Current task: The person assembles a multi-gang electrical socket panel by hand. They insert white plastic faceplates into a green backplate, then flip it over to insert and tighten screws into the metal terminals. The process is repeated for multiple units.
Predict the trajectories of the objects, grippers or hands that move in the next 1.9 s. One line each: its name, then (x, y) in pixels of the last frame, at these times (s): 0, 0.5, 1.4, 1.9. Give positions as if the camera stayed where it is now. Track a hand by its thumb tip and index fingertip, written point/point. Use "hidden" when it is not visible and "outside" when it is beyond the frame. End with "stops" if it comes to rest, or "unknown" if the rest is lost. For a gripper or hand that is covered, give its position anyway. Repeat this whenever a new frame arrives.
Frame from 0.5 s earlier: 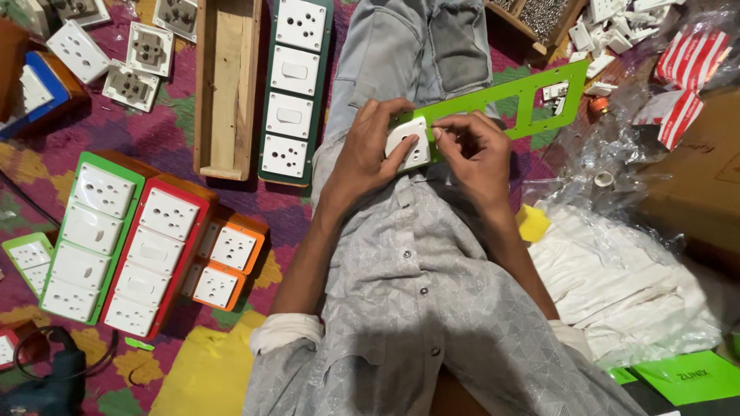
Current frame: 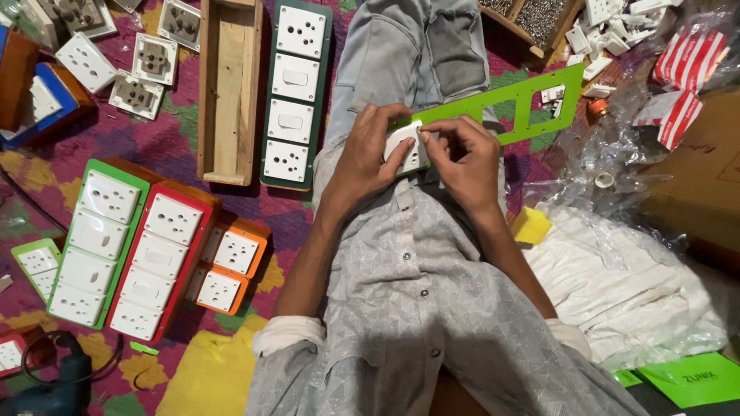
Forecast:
green four-slot backplate: (486, 117) (488, 114) (502, 101) (514, 105)
white socket faceplate: (404, 148) (409, 143) (419, 129) (414, 133)
left hand: (411, 141)/(405, 112) (411, 138)/(408, 110) (424, 167)/(418, 100) (421, 166)/(422, 108)
right hand: (425, 135)/(427, 126) (424, 124)/(441, 123) (477, 109)/(501, 92) (475, 119)/(500, 102)

